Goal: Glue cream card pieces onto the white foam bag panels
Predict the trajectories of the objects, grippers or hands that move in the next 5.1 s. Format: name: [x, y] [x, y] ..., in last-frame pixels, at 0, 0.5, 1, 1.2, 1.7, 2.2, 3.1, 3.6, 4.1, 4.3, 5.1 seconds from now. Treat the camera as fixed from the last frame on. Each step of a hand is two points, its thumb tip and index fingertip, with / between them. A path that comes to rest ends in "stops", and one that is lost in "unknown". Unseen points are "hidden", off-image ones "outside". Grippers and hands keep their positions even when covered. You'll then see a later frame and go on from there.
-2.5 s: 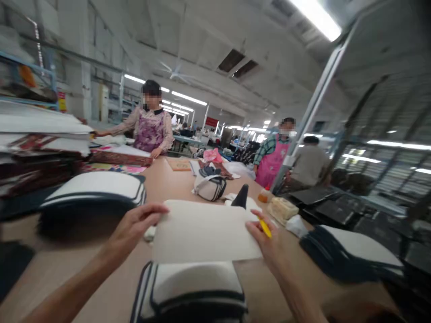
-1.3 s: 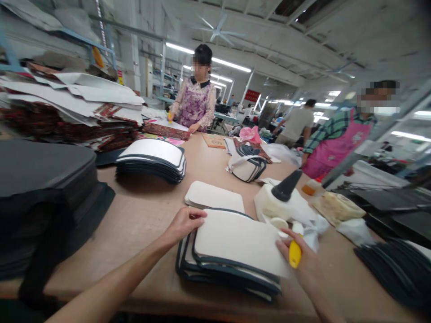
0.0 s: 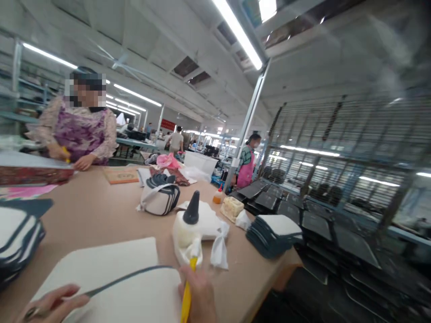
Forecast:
yellow-handled glue brush: [189, 285] [187, 292] [185, 300] [191, 298] [196, 296] [200, 295] [220, 284] [217, 288] [208, 278] [204, 273] [185, 293]
cream card piece: [128, 302] [145, 302] [164, 303] outside outside [148, 322] [180, 298] outside hidden outside outside
white foam panel with dark border: [128, 298] [128, 298] [128, 298] [128, 298] [128, 298] outside outside outside outside outside outside

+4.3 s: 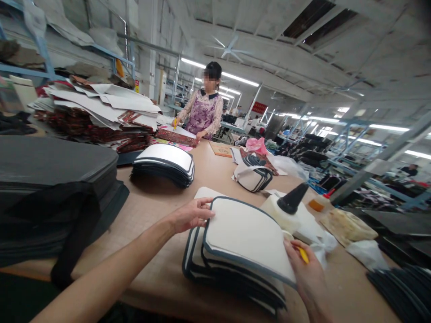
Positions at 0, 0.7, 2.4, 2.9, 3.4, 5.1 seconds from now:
yellow-handled glue brush: [301, 252] [282, 252] hidden [263, 251] [349, 252] [307, 210]
cream card piece: [248, 236] [235, 242] stops
white foam panel with dark border: [246, 239] [234, 244] stops
left hand: [217, 216]/[220, 205] [242, 250]/[250, 232] unknown
right hand: [284, 241]/[289, 242] [266, 238]/[267, 238] unknown

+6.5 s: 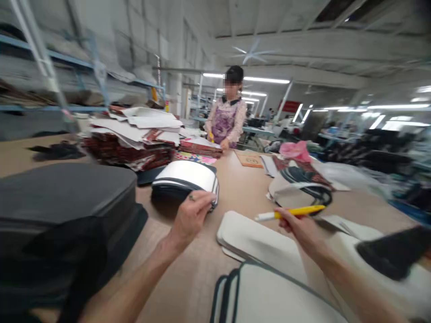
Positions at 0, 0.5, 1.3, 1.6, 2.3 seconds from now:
yellow-handled glue brush: [291, 213] [267, 210] [309, 228] [295, 234] [350, 238]
cream card piece: [263, 244] [263, 244] [263, 244] [263, 244] [273, 209]
left hand: [211, 206]/[219, 202] [235, 240]/[240, 248] [234, 241]/[237, 249] [231, 241]/[235, 250] [243, 190]/[244, 186]
right hand: [284, 211]/[283, 220] [258, 207]/[259, 214] [294, 226]/[294, 231] [285, 239]/[288, 245] [323, 233]/[320, 217]

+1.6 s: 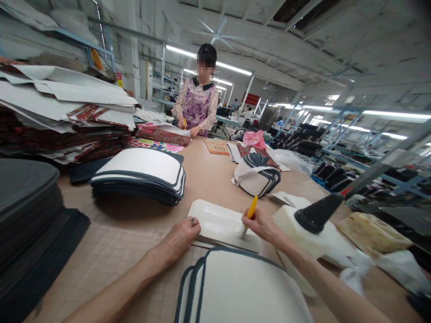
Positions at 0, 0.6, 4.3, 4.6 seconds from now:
yellow-handled glue brush: [250, 214] [290, 212] [188, 172] [186, 175]
cream card piece: [226, 225] [231, 195] [224, 225] [224, 225]
left hand: [193, 233]/[198, 241] [204, 180]/[205, 176] unknown
right hand: [242, 220]/[244, 225] [272, 211]/[270, 197] [177, 171]/[181, 172] [170, 179]/[180, 175]

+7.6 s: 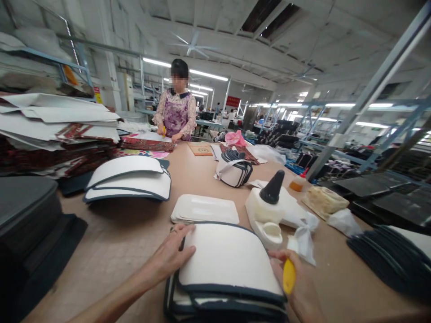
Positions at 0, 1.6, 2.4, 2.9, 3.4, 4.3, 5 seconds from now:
yellow-handled glue brush: [289, 272] hidden [281, 169] [311, 230] [300, 236] [293, 241] [281, 248]
cream card piece: [205, 209] [208, 209] [223, 170] [252, 245] [246, 258] [234, 255] [222, 253]
white foam panel with dark border: [229, 259] [226, 277] stops
left hand: [193, 251]/[197, 228] [184, 222]/[188, 205] [184, 183]/[180, 186] [195, 225]/[194, 217] [190, 250]/[194, 241] [189, 257]/[195, 239] [188, 248]/[190, 234]

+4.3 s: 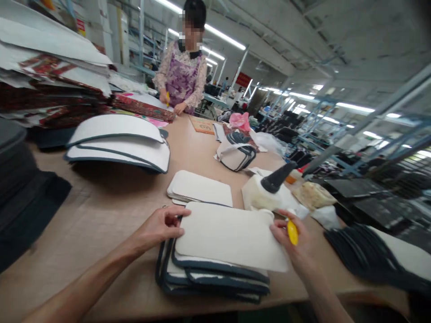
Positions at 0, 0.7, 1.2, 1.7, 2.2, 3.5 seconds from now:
yellow-handled glue brush: [292, 230] [276, 234] [272, 237] [275, 240] [271, 250] [316, 259]
cream card piece: [230, 235] [219, 231] [223, 238] [222, 238] [215, 240] [233, 234]
white foam panel with dark border: [222, 263] [222, 263] [222, 263] [222, 263] [216, 240] [237, 233]
left hand: [186, 232]/[191, 216] [186, 223]/[186, 209] [185, 232]/[189, 215] [185, 221]/[197, 211] [205, 213]/[204, 202] [208, 199]/[209, 192]
right hand: [272, 224]/[278, 213] [264, 228]/[264, 217] [260, 231]/[262, 220] [262, 231]/[262, 221] [253, 248]/[264, 228] [293, 248]/[297, 226]

